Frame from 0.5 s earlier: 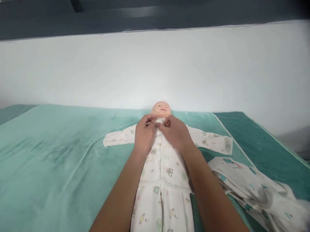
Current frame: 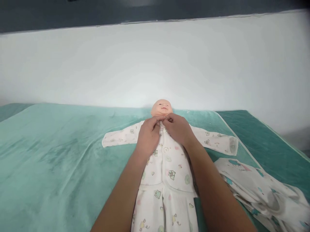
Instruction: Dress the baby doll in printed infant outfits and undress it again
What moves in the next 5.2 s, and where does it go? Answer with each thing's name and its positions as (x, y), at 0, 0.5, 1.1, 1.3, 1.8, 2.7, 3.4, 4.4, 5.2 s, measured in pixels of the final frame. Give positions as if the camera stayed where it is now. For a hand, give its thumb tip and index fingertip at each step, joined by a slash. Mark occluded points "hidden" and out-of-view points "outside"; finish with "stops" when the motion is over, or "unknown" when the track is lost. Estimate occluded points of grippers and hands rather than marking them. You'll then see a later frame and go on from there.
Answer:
white printed baby shirt: (165, 153) (164, 154) (165, 156) (166, 156) (166, 155) (165, 158) (166, 161) (176, 157) (191, 156)
left hand: (158, 123)/(167, 119) (159, 124)/(168, 121) (165, 131)/(170, 132) (166, 134)/(171, 133) (167, 133)/(170, 132) (167, 155)/(167, 154) (166, 153)/(170, 153) (164, 147)/(154, 153) (120, 137)/(125, 132)
right hand: (165, 121)/(168, 126) (168, 118)/(170, 124) (172, 128)/(174, 129) (171, 132)/(172, 127) (170, 134)/(171, 132) (170, 136)/(171, 142) (175, 149)/(171, 145) (200, 136)/(199, 140) (214, 145)/(211, 138)

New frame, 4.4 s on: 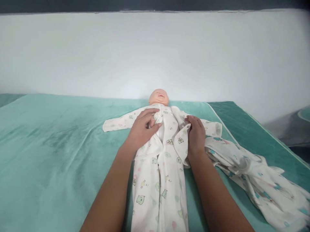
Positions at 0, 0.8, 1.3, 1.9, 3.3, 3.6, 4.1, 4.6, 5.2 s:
baby doll: (160, 135) (160, 135) (160, 135) (155, 133) (165, 136) (161, 136) (154, 132) (154, 132) (153, 129)
white printed baby shirt: (169, 131) (178, 136) (181, 143) (128, 135) (131, 136) (129, 137) (179, 133) (185, 134) (191, 136)
left hand: (159, 125)/(151, 130) (119, 121)/(123, 117) (134, 117)/(140, 110) (127, 117)/(130, 111) (123, 123)/(128, 113) (133, 119)/(133, 115) (122, 118)/(124, 116) (136, 114)/(141, 105) (181, 123)/(182, 121)
right hand: (189, 117)/(188, 121) (201, 127)/(199, 121) (179, 114)/(172, 111) (152, 109)/(147, 103) (144, 112)/(144, 112) (136, 117)/(134, 115) (173, 109)/(169, 105) (189, 114)/(185, 110) (188, 115)/(186, 117)

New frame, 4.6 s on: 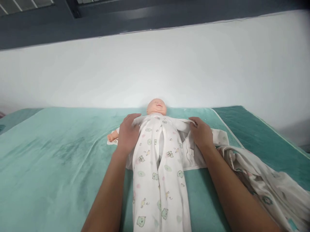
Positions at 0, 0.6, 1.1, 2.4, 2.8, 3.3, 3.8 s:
white printed baby shirt: (188, 147) (194, 149) (197, 151) (186, 158) stops
white printed baby pants: (159, 184) (159, 184) (159, 184) (155, 183) (157, 186) (157, 200) (156, 193)
left hand: (137, 126)/(142, 116) (185, 132)/(186, 130) (182, 130)/(184, 128) (143, 122)/(145, 120) (147, 125)/(144, 124) (148, 131)/(144, 131) (144, 131)/(140, 135)
right hand: (192, 123)/(189, 119) (192, 124)/(190, 125) (193, 122)/(191, 125) (172, 127)/(169, 121) (162, 129)/(161, 122) (151, 126)/(154, 132) (176, 147)/(178, 152)

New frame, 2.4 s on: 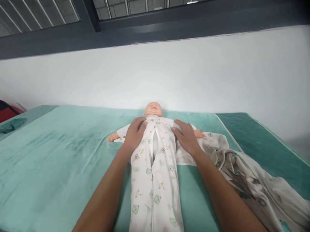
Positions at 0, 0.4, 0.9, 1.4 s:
white printed baby pants: (155, 177) (156, 180) (155, 192) (155, 189)
left hand: (147, 121)/(149, 120) (150, 125)/(148, 124) (151, 130)/(147, 130) (148, 130)/(144, 134)
right hand: (173, 128)/(172, 123) (164, 129)/(163, 123) (155, 125)/(157, 131) (176, 146)/(178, 152)

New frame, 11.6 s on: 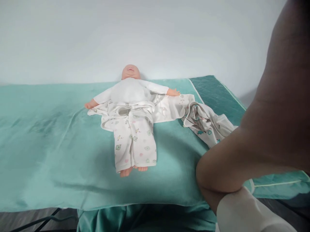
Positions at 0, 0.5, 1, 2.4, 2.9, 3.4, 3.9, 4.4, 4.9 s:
white printed baby pants: (134, 137) (134, 137) (134, 137) (134, 137) (134, 137) (134, 137) (135, 143) stops

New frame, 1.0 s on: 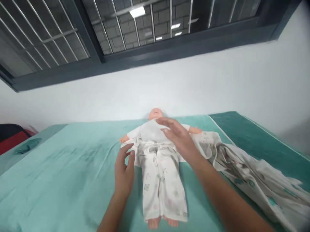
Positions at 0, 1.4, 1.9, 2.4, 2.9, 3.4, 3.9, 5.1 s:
white printed baby pants: (162, 179) (162, 179) (162, 179) (162, 179) (163, 181) (164, 181) (164, 181) (163, 187)

